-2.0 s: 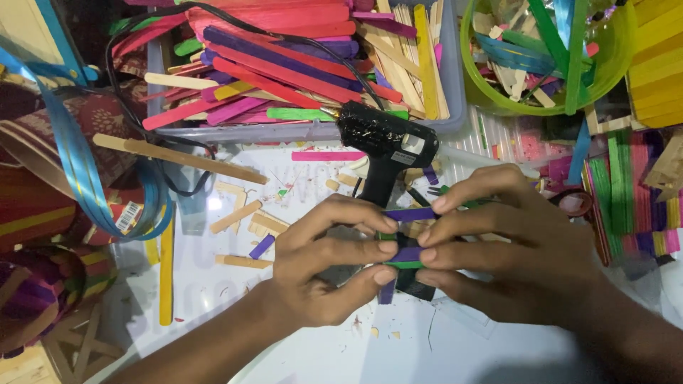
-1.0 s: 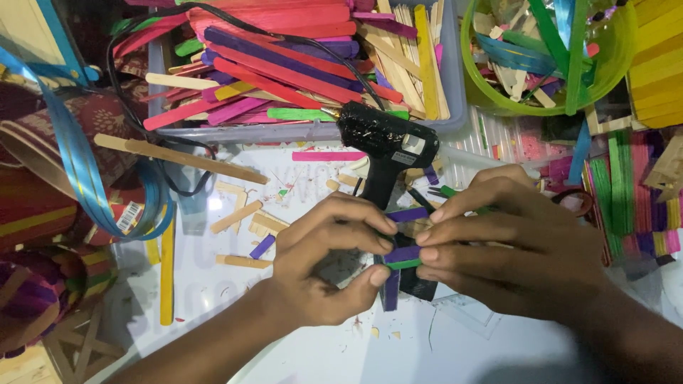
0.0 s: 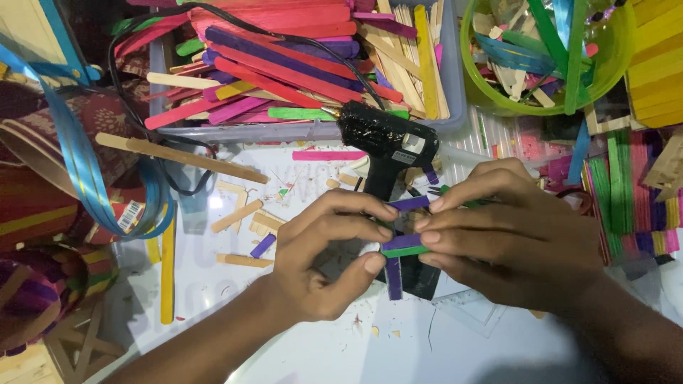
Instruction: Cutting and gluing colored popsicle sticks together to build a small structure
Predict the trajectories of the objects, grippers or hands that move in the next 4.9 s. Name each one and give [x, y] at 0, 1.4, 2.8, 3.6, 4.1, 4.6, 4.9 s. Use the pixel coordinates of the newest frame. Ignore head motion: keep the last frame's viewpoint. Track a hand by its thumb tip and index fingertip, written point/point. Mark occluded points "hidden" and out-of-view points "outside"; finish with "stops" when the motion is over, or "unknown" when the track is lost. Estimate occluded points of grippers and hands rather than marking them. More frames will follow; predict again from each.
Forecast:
purple and green striped popsicle stick structure: [402, 241] [400, 239] [349, 256] [396, 298] [387, 257] [352, 261] [364, 264]
black hot glue gun: [386, 143] [386, 143] [386, 143] [516, 166] [555, 186] [519, 237] [503, 238]
left hand: [380, 255]/[381, 232] [381, 260]/[378, 233] [353, 203]/[368, 211] [379, 239]/[385, 234] [361, 205]/[391, 198] [362, 202]/[364, 217] [368, 203]/[373, 218]
right hand: [425, 258]/[430, 243] [422, 250]/[431, 230] [426, 211]/[408, 183] [457, 180]/[477, 145] [494, 189]/[487, 172] [520, 270]/[477, 207] [490, 268]/[483, 200]

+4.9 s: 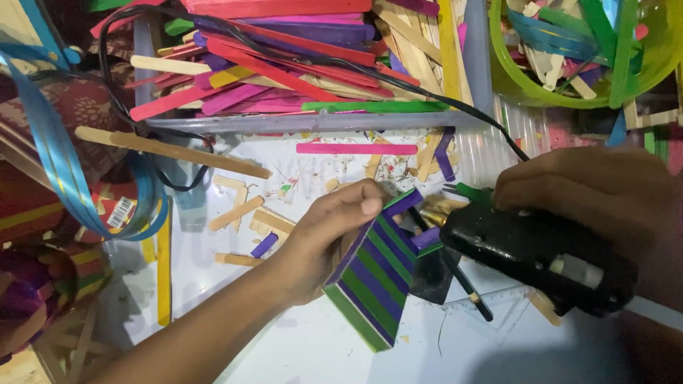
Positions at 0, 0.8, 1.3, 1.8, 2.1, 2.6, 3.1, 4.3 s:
purple and green striped popsicle stick structure: [374, 272] [401, 291] [404, 290] [405, 291] [406, 291] [404, 287] stops
black hot glue gun: [534, 254] [506, 265] [501, 265] [502, 264] [502, 263] [512, 258] [520, 254] [520, 258]
left hand: [379, 207]/[384, 221] [388, 219]/[381, 231] stops
right hand: [509, 278]/[504, 203] [504, 243]/[499, 219] [510, 255]/[498, 219] [516, 262]/[498, 216] [499, 245]/[504, 214] [526, 255]/[512, 212] [522, 242]/[525, 202] [527, 252]/[524, 209]

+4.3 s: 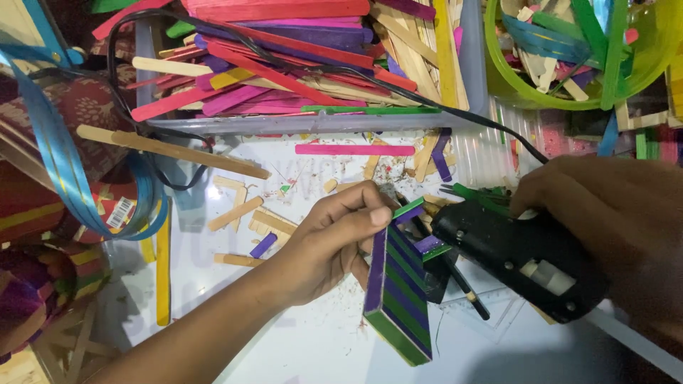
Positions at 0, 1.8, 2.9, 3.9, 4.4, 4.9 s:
purple and green striped popsicle stick structure: [398, 286] [387, 299] [420, 270] [417, 251] [416, 246] [415, 241]
black hot glue gun: [516, 256] hidden [425, 148] [429, 134] stops
left hand: [388, 217]/[376, 230] [386, 227]/[382, 237] [412, 312]/[395, 265] [402, 290]/[393, 264] [409, 282]/[408, 269] [413, 282]/[411, 273]

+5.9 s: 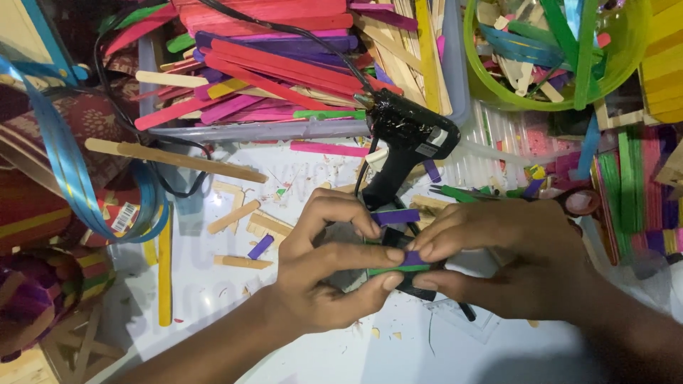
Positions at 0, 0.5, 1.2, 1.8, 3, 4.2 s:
purple and green striped popsicle stick structure: [397, 241] [396, 239] [400, 243] [399, 243] [390, 259] [399, 256]
left hand: [397, 269]/[396, 253] [397, 265]/[396, 254] [392, 262]/[393, 244] [392, 260]/[394, 245] [388, 261]/[394, 239] [397, 269]/[394, 246]
right hand: [418, 281]/[419, 258] [425, 272]/[423, 254] [419, 271]/[419, 250] [432, 282]/[432, 240] [426, 250]/[418, 247] [425, 251]/[421, 252]

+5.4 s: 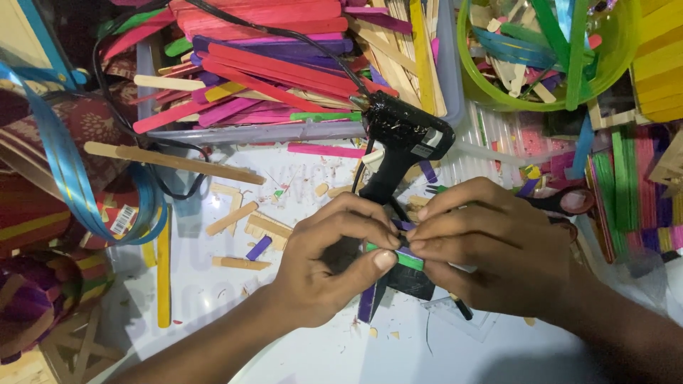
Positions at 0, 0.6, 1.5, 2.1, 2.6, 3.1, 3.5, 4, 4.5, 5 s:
purple and green striped popsicle stick structure: [386, 261] [382, 258] [382, 254] [394, 243] [402, 250] [400, 235] [401, 231] [406, 249] [406, 255] [398, 279]
left hand: [390, 253]/[394, 244] [383, 242]/[388, 235] [379, 241]/[385, 224] [370, 244]/[373, 227] [391, 263]/[393, 246] [390, 267]/[374, 213] [386, 269]/[346, 212] [397, 284]/[357, 238] [404, 295]/[359, 249] [381, 289]/[383, 257]
right hand: [414, 249]/[417, 250] [409, 265]/[416, 252] [409, 259]/[417, 247] [423, 255]/[431, 236] [412, 261]/[422, 251] [411, 266]/[425, 258] [427, 269]/[440, 233] [423, 282]/[449, 223] [422, 282]/[452, 215] [440, 269]/[431, 256]

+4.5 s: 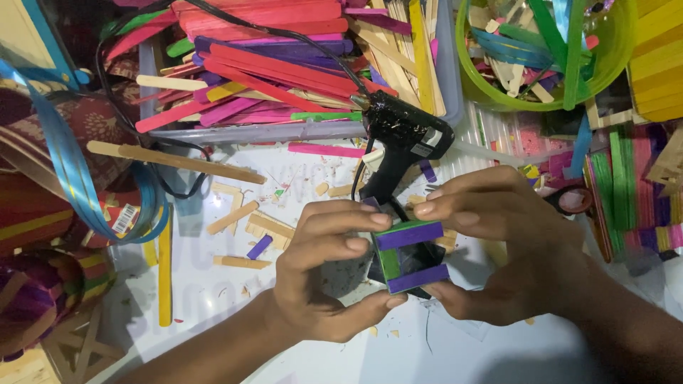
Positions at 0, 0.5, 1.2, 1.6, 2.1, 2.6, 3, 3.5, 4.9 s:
purple and green striped popsicle stick structure: [406, 254] [397, 277] [402, 267] [407, 255] [410, 238] [419, 246] [414, 245] [404, 241] [362, 275]
scissors with black and red handles: [563, 199] [563, 199] [563, 199] [563, 199] [563, 199] [563, 199] [563, 199] [563, 199] [515, 205]
left hand: [403, 294]/[358, 248] [380, 288]/[382, 256] [380, 251]/[386, 237] [398, 264]/[397, 244] [398, 259]/[395, 248] [395, 271]/[389, 239] [385, 265]/[381, 249] [400, 285]/[373, 247] [338, 241]/[361, 221]
right hand: [422, 281]/[450, 215] [438, 268]/[429, 255] [408, 262]/[413, 248] [406, 268]/[411, 252] [406, 267]/[410, 244] [438, 266]/[447, 239] [436, 272]/[444, 259] [420, 280]/[416, 275] [548, 194]/[542, 226]

